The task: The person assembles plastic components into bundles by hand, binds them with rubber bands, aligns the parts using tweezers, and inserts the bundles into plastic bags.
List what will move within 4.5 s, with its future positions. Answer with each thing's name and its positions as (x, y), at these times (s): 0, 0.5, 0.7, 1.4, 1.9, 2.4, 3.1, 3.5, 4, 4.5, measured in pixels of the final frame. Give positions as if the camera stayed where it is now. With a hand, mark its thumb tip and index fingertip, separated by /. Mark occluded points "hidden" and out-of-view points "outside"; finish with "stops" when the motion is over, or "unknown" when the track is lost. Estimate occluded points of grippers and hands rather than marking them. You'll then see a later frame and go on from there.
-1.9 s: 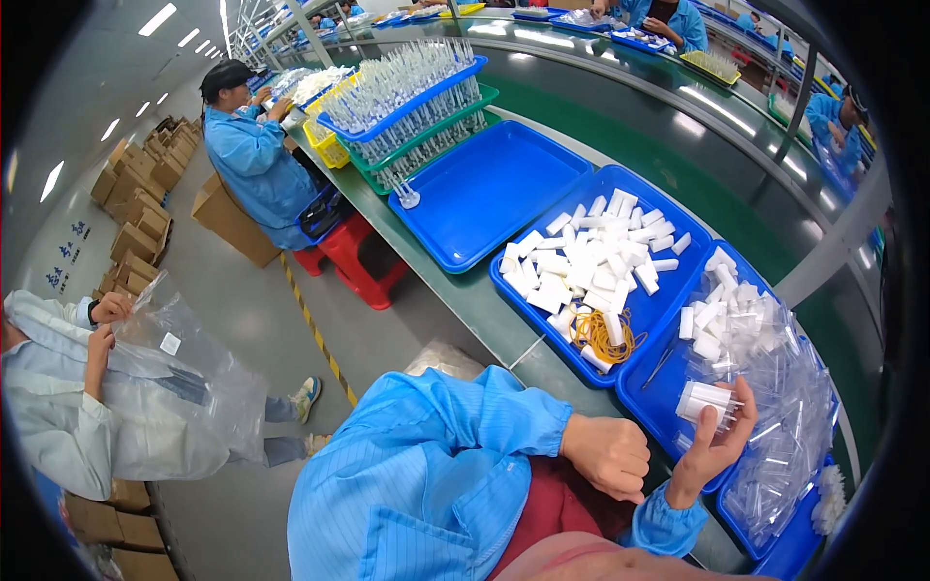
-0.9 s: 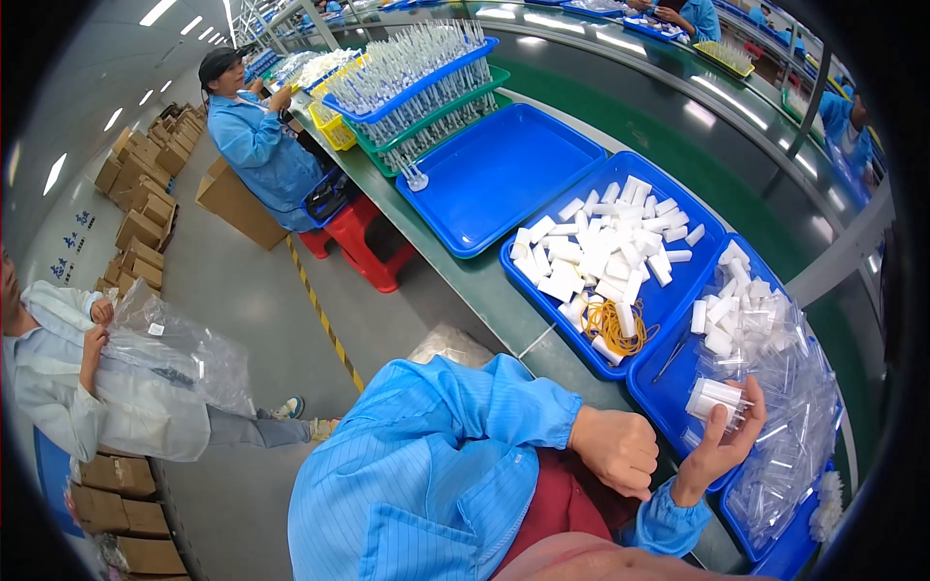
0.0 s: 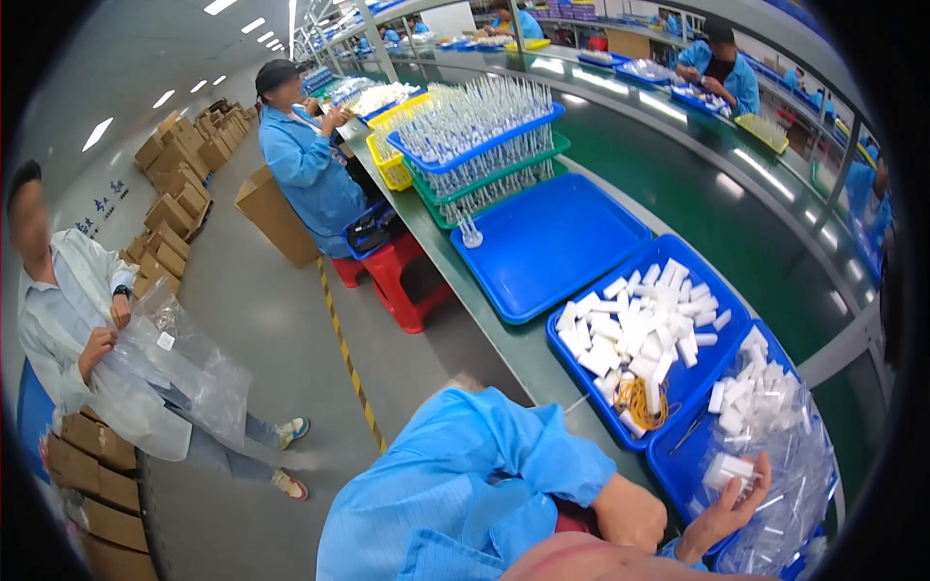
bundle of white and clear plastic parts: (729, 474) (724, 474) (724, 476) (723, 477) (726, 477) (725, 476) (725, 473) (742, 449) (729, 449) (679, 266)
left hand: (629, 568)/(629, 546) (626, 567)/(636, 556) (629, 569)/(640, 556) (632, 577)/(634, 555) (630, 578)/(634, 554) (623, 573)/(635, 559) outside/(630, 554) (751, 402)/(759, 375) (730, 472)/(744, 442) (717, 292)/(704, 283)
right hand: (737, 481)/(764, 456) (732, 476)/(762, 456) (732, 477)/(760, 457) (730, 478)/(757, 457) (732, 479)/(759, 458) (731, 479)/(758, 458) (732, 476)/(759, 456) (742, 459)/(778, 424) (710, 475)/(768, 446) (723, 455)/(742, 429)

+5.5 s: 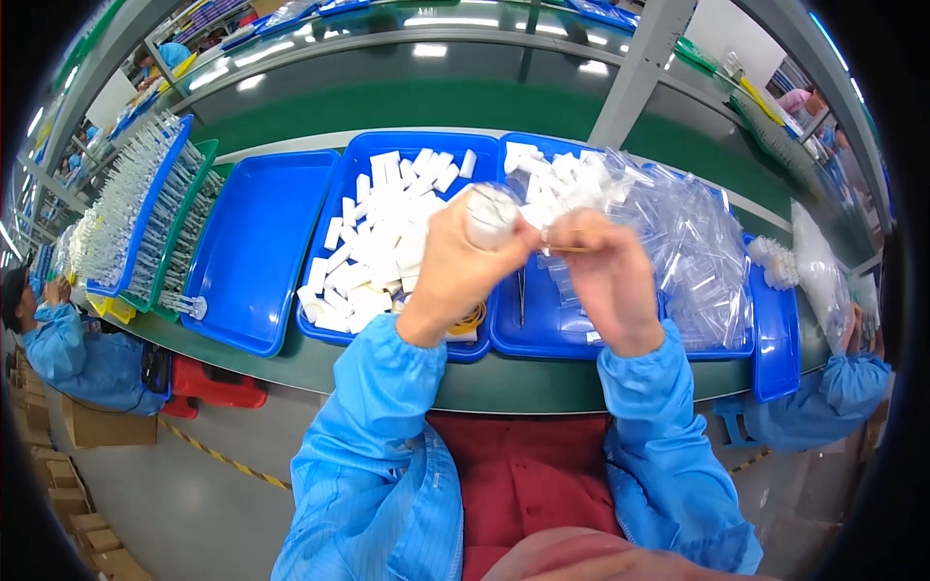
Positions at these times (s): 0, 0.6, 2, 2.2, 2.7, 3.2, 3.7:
bundle of white and clear plastic parts: (490, 215) (549, 259) (519, 241) (530, 247) (413, 170) (316, 330) (635, 426)
yellow rubber band: (555, 247) hidden (527, 239) (513, 248) (415, 185) hidden hidden
dark metal tweezers: (522, 295) (522, 295) (522, 295) (522, 295) (554, 266) (582, 240) (607, 217)
left hand: (535, 236)/(523, 229) (576, 299)/(567, 260) (552, 258)/(507, 162) (540, 265)/(496, 169) (465, 170)/(449, 155) (307, 313)/(300, 289) (621, 379)/(619, 363)
right hand: (586, 225)/(567, 239) (569, 306)/(570, 236) (517, 267)/(518, 182) (522, 274)/(523, 224) (529, 284)/(521, 276) (619, 256)/(619, 231) (625, 211)/(613, 185)

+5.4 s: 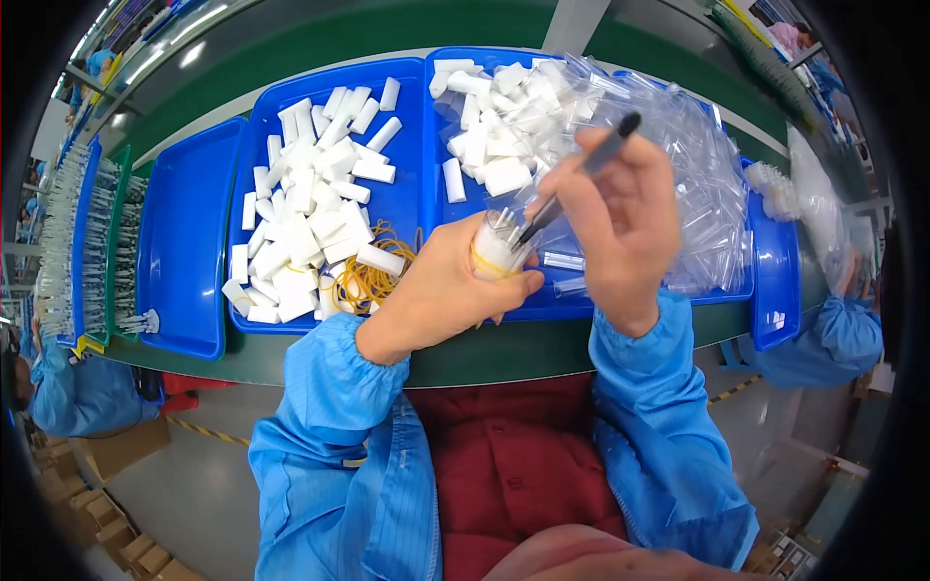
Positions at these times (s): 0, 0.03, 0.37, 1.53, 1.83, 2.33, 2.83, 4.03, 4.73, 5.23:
bundle of white and clear plastic parts: (498, 247) (500, 246) (494, 248) (496, 252) (498, 251) (478, 229) (423, 171) (486, 240) (505, 227) (556, 236)
yellow rubber band: (491, 266) (492, 266) (486, 268) (489, 277) (488, 282) (463, 256) (426, 194) (479, 257) (517, 252) (544, 248)
dark metal tweezers: (577, 180) (575, 177) (573, 176) (599, 181) (628, 155) (608, 155) (595, 168) (594, 173) (617, 156) (627, 148)
left hand: (547, 287)/(530, 262) (547, 286)/(531, 260) (543, 285)/(526, 261) (544, 304)/(541, 259) (554, 291)/(537, 235) (532, 250)/(513, 189) (466, 182)/(430, 126) (530, 266)/(517, 215) (532, 260)/(520, 199) (585, 283)/(572, 208)
right hand: (567, 181)/(582, 132) (569, 170)/(579, 126) (595, 156)/(596, 120) (608, 179)/(598, 123) (659, 145)/(638, 107) (645, 144)/(624, 107) (621, 151)/(610, 134) (554, 183)/(569, 154) (608, 147)/(610, 134) (628, 133)/(617, 130)

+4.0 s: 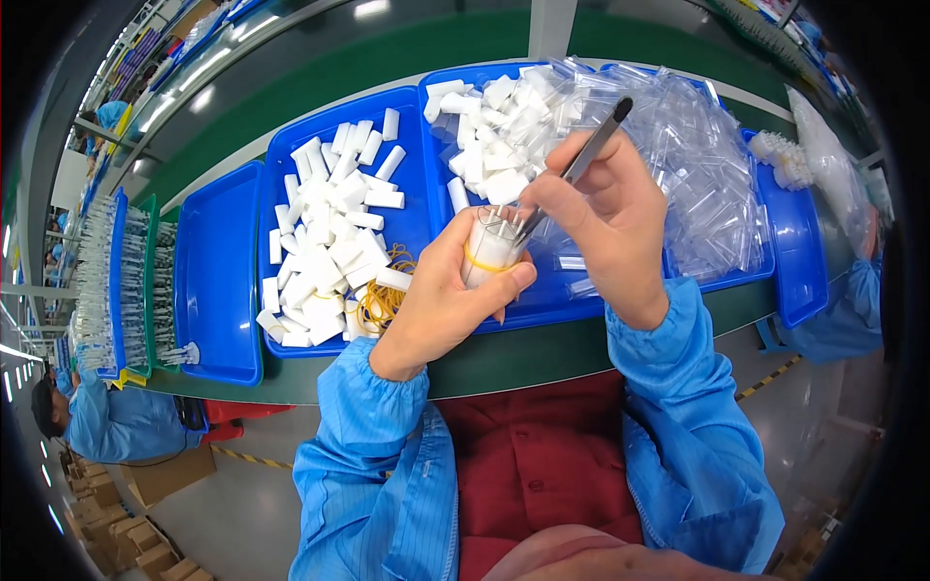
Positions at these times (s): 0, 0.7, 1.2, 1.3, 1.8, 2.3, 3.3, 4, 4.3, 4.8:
bundle of white and clear plastic parts: (493, 248) (510, 234) (557, 236) (560, 244) (552, 250) (547, 252) (494, 248) (496, 259) (489, 241) (431, 195)
yellow rubber band: (488, 264) (523, 255) (548, 249) (548, 257) (542, 266) (535, 265) (484, 273) (484, 281) (480, 258) (432, 201)
dark metal tweezers: (575, 170) (606, 149) (622, 138) (633, 142) (634, 150) (637, 155) (601, 182) (577, 188) (607, 150) (555, 190)
left hand: (535, 267)/(520, 222) (538, 262)/(521, 206) (590, 277)/(569, 207) (587, 284)/(565, 215) (583, 293)/(557, 226) (582, 292)/(559, 228) (542, 263)/(516, 232) (542, 269)/(514, 232) (531, 255)/(500, 204) (458, 196)/(433, 156)
right hand: (539, 186)/(552, 157) (597, 143)/(598, 130) (614, 126)/(606, 125) (622, 129)/(614, 131) (619, 146)/(611, 141) (624, 148)/(614, 140) (606, 166)/(576, 160) (558, 197)/(546, 186) (616, 135)/(586, 129) (510, 257)/(494, 177)

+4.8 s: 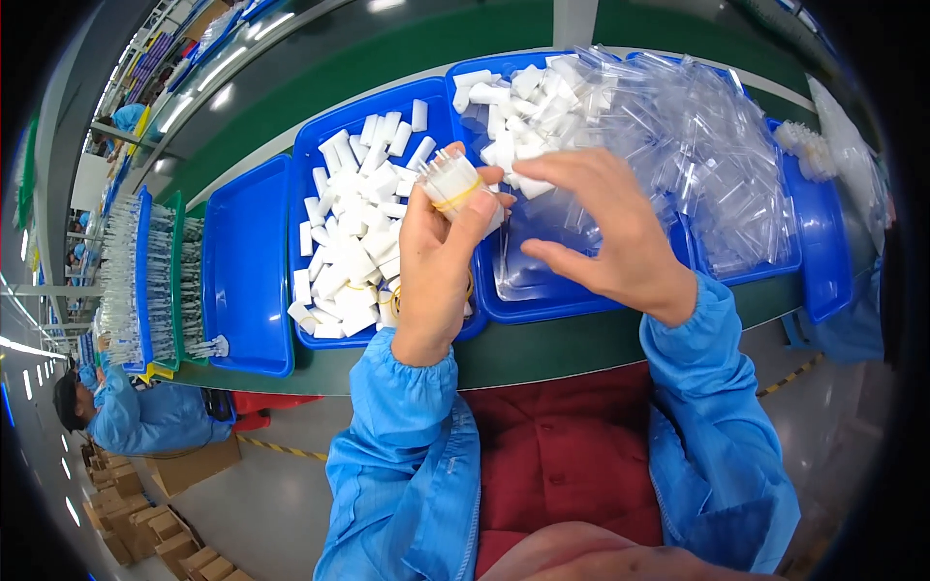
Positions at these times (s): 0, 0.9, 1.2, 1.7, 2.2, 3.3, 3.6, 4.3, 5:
bundle of white and clear plastic parts: (459, 189) (537, 205) (542, 196) (535, 209) (538, 217) (851, 208) (803, 168) hidden hidden
yellow rubber band: (461, 195) (536, 202) (542, 190) (533, 207) (538, 216) (848, 205) (801, 171) hidden hidden
dark metal tweezers: (583, 183) (500, 250) stops
left hand: (487, 190)/(460, 150) (539, 270)/(504, 168) (539, 258)/(500, 154) (520, 254)/(507, 169) (524, 257)/(527, 175) (447, 223)/(354, 180) (436, 220)/(361, 180) (438, 194)/(346, 159) (242, 305)/(231, 306)
right hand: (541, 251)/(523, 170) (564, 260)/(549, 154) (571, 249)/(562, 145) (569, 260)/(550, 155) (566, 252)/(546, 169) (847, 211)/(866, 205) (796, 176)/(815, 167) (664, 240)/(652, 218) (561, 234)/(535, 222)

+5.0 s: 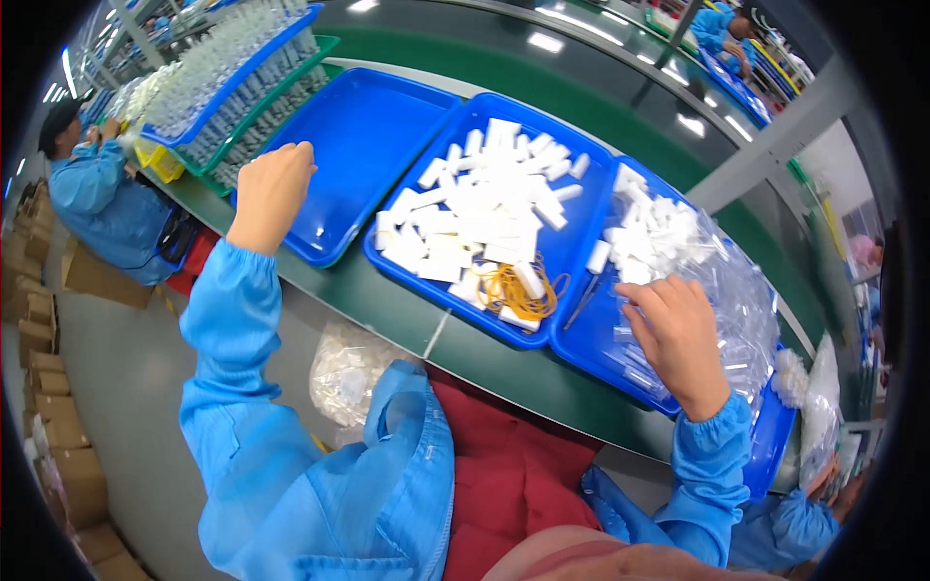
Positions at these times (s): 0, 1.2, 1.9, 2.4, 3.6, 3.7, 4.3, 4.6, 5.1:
clear plastic base with prongs: hidden (349, 161) (636, 294) (638, 290) (511, 182) (532, 185) (581, 227) stops
white plastic sleeve piece: hidden (609, 266) (685, 262) (666, 281) (557, 164) (572, 163) (617, 214) stops
white plastic sleeve piece: hidden (602, 250) hidden hidden (612, 222) (629, 237) (624, 304) (630, 292) (632, 295)
left hand: (306, 172)/(297, 165) (345, 196)/(351, 176) (598, 310)/(603, 283) (601, 306)/(616, 285) (543, 209)/(545, 180) (550, 211)/(555, 183) (588, 258)/(602, 235) stops
right hand: (634, 312)/(629, 293) (621, 258)/(609, 236) (703, 268)/(699, 239) (680, 285)/(683, 265) (583, 219)/(583, 195) (595, 233)/(598, 209) (595, 288)/(610, 295) (619, 275)/(624, 286) (613, 277)/(623, 287)

